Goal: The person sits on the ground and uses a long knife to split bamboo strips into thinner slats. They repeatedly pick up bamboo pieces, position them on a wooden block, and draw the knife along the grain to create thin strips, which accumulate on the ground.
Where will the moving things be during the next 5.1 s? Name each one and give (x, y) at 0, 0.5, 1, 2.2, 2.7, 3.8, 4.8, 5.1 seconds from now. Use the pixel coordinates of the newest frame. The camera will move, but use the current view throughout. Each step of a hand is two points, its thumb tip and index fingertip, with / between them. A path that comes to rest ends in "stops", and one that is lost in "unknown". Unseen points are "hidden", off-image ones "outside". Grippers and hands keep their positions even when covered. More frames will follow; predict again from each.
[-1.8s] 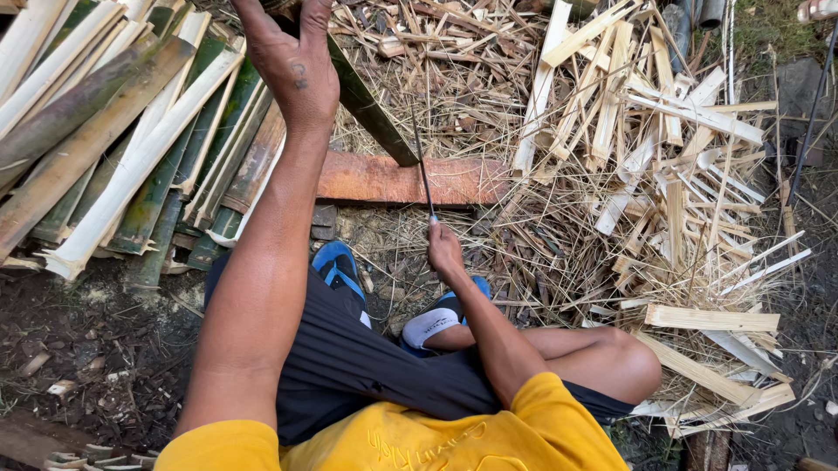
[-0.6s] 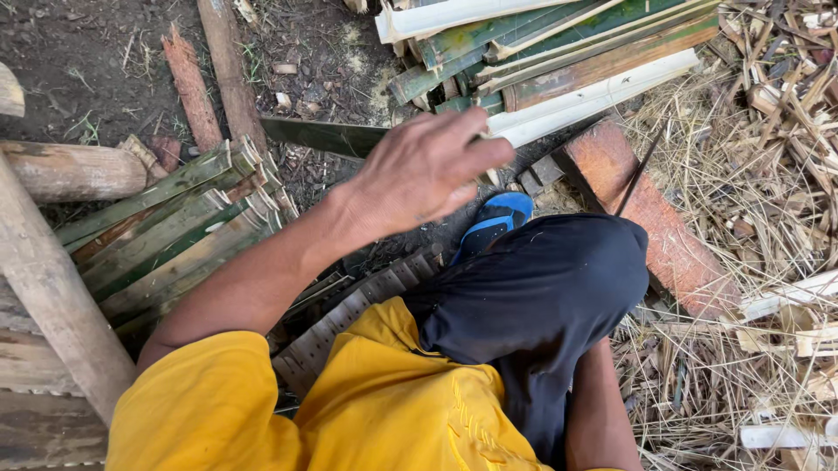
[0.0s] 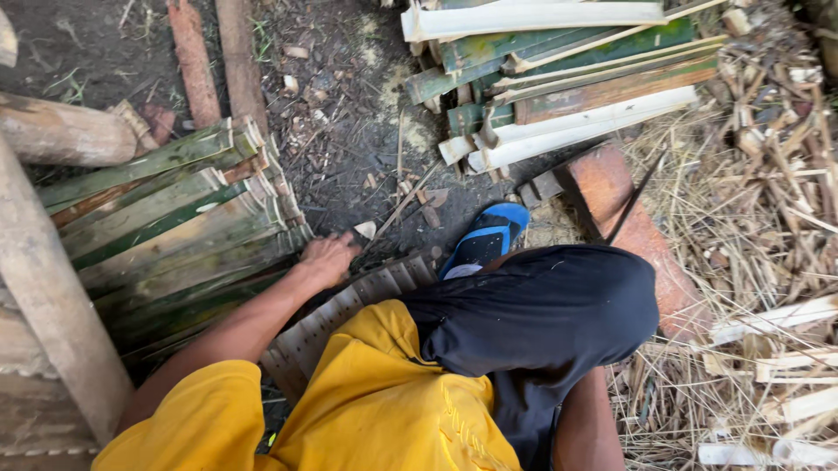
long knife with blue handle: (635, 196) (633, 212) (636, 213) outside outside outside outside (762, 317)
tan bamboo slat: (530, 18) (536, 25) (612, 21) (795, 412) (808, 428) (828, 450) outside (773, 354)
left hand: (343, 273)/(356, 253) (496, 43)/(495, 24) (491, 82)/(493, 75) (728, 384)/(836, 393) (729, 409)/outside (731, 422)/outside outside outside
right hand: (585, 299)/(568, 281) (593, 300)/(579, 286) (596, 297)/(583, 286) outside outside outside outside (724, 390)/(736, 402)

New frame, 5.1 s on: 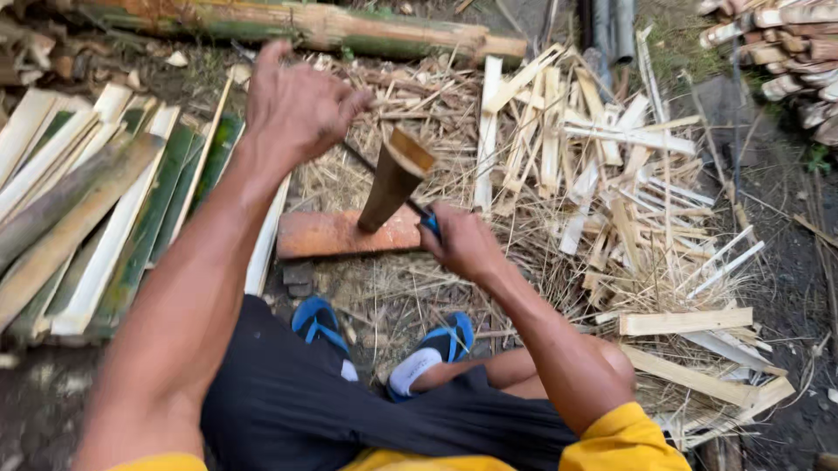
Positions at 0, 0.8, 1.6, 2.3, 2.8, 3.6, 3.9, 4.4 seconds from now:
long knife with blue handle: (373, 170) (378, 133) (358, 181) (353, 195) (349, 164) (330, 72) (366, 200) (363, 205)
tan bamboo slat: (390, 183) (432, 136) (327, 146) (357, 144) (322, 124) (341, 153) (338, 152) (331, 150)
thin pale bamboo strip: hidden (490, 50) (382, 41) stops
left hand: (352, 87)/(316, 73) (349, 54)/(322, 92) (295, 78)/(298, 89) (337, 61)/(288, 27) (276, 53)/(216, 20) (320, 65)/(293, 15) (327, 68)/(314, 22) (301, 62)/(287, 15)
right hand: (420, 219)/(435, 214) (446, 222)/(455, 218) (372, 237)/(381, 246) (379, 226)/(388, 221) (379, 233)/(385, 234) (390, 190)/(396, 183) (385, 235)/(397, 233) (389, 248)/(400, 243)

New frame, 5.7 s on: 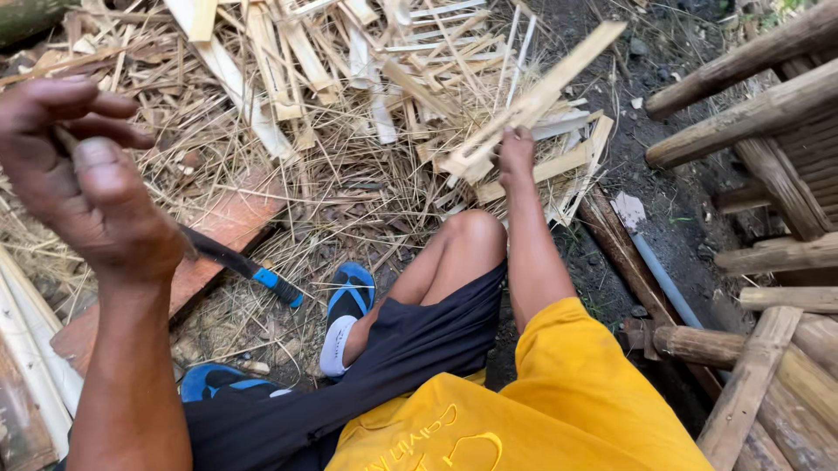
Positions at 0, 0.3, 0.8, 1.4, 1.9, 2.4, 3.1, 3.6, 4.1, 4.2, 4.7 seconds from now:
long knife with blue handle: (229, 258) (229, 258) (155, 263) outside outside outside outside outside outside (33, 390) outside
tan bamboo slat: (79, 147) (114, 195) outside outside outside outside outside outside outside outside outside
thin pale bamboo strip: (534, 101) (535, 155) stops
left hand: (95, 150)/(101, 114) (139, 160)/(116, 179) outside outside outside outside outside outside outside outside outside
right hand: (506, 125)/(509, 122) (389, 152)/(393, 141) (285, 297)/(286, 271) (249, 303)/(256, 289) (219, 328)/(217, 308) (210, 324)/(211, 307) (240, 301)/(245, 285) (212, 317)/(228, 307) (217, 313)/(223, 299) (253, 304)/(263, 292) (150, 325)/(165, 312)

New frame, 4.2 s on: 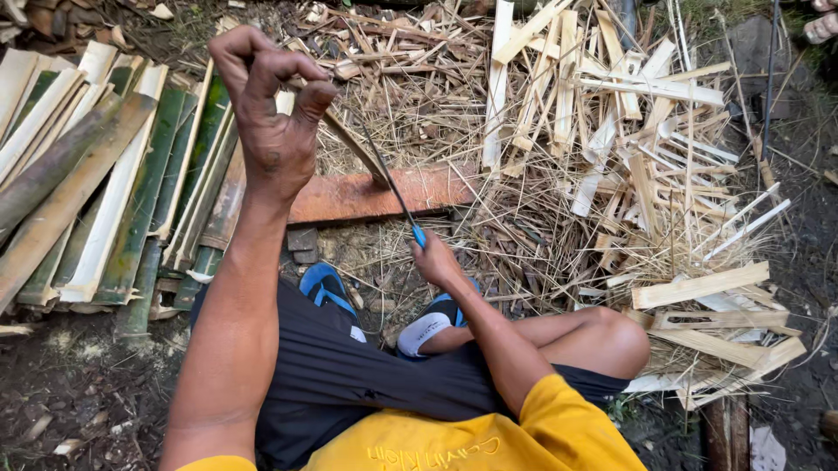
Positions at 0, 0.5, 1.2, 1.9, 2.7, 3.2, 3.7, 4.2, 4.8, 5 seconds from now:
long knife with blue handle: (394, 190) (372, 113) (398, 191) (509, 186) (417, 185) (399, 191) (353, 167) (379, 207) (376, 190) (359, 197)
tan bamboo slat: (343, 133) (346, 117) (331, 101) (354, 112) (343, 119) (303, 136) (295, 138) (285, 140) (267, 138) (274, 137)
left hand: (338, 97)/(322, 81) (338, 74)/(311, 70) (309, 31)/outside (316, 80)/(270, 50) (324, 64)/(324, 51) (191, 61)/(227, 60) (204, 61)/(252, 76) (192, 66)/(236, 74) (188, 48)/(208, 34) (263, 61)/(215, 24)
right hand: (413, 241)/(423, 239) (380, 202)/(391, 201) (399, 224)/(408, 221) (493, 228)/(501, 235) (423, 234)/(430, 243) (405, 230)/(417, 231) (386, 232)/(395, 235) (407, 232)/(414, 237) (409, 231)/(416, 240) (406, 234)/(413, 249)

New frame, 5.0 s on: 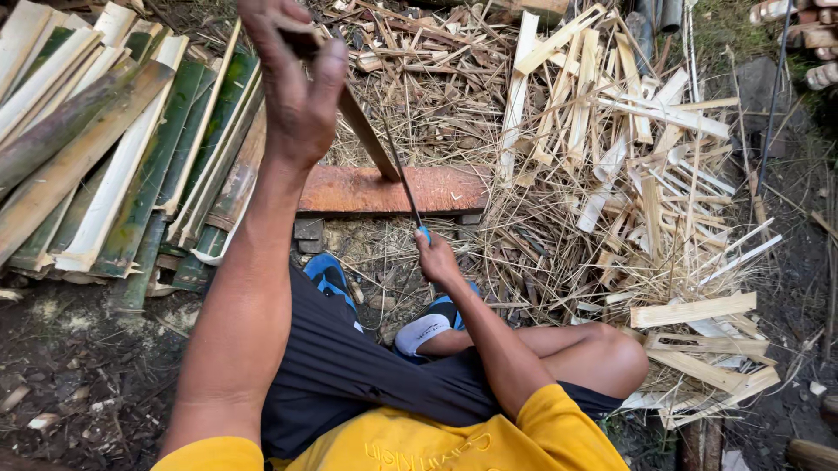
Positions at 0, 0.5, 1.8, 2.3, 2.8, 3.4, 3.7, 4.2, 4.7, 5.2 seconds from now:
long knife with blue handle: (403, 183) (402, 164) (362, 182) (319, 166) (333, 157) (362, 153) (366, 161) (387, 187) (447, 165) (505, 170)
tan bamboo slat: (354, 111) (345, 102) outside outside outside hidden hidden hidden hidden hidden
narrow gray-green bamboo slat: (223, 164) (223, 164) (223, 164) (223, 164) (223, 164) (200, 100) (216, 105) (216, 102) (355, 106) (469, 215)
left hand: (326, 37)/outside (357, 41)/outside (159, 156)/(104, 113) (235, 436)/(224, 402) (232, 360)/(225, 338) (217, 177)/(208, 157) (223, 181)/(204, 161) (231, 162)/(223, 150) (384, 80)/(349, 26) (458, 212)/(463, 143)
right hand: (419, 229)/(423, 244) (409, 213)/(416, 227) (389, 227)/(388, 233) (387, 243)/(369, 242) (396, 238)/(381, 232) (403, 243)/(394, 231) (404, 241)/(400, 228) (405, 237)/(411, 247) (452, 236)/(454, 237) (503, 282)/(509, 226)

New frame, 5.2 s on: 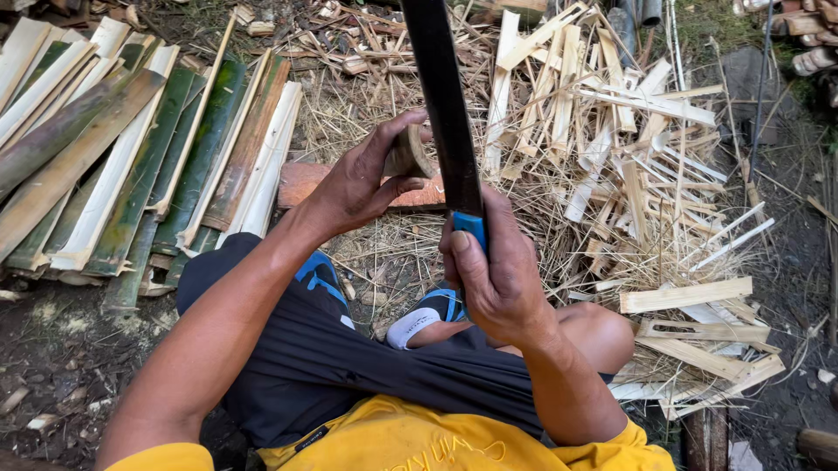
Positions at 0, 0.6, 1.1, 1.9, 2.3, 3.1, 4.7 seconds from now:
long knife with blue handle: (449, 124) (453, 123) (448, 110) (445, 64) (410, 82) (392, 187) (385, 195)
narrow gray-green bamboo slat: (409, 154) (419, 163) (426, 159) (419, 135) (413, 132) (397, 89) (385, 81)
left hand: (424, 184)/(419, 112) (421, 192)/(425, 122) (428, 192)/(432, 118) (391, 131)/(334, 44) outside (371, 19)/(396, 9) outside
right hand: (455, 230)/(459, 179) (460, 234)/(461, 186) (467, 233)/(471, 192) (491, 180)/(504, 161) (464, 178)/(481, 153) (380, 200)/(394, 201) (385, 204)/(396, 203)

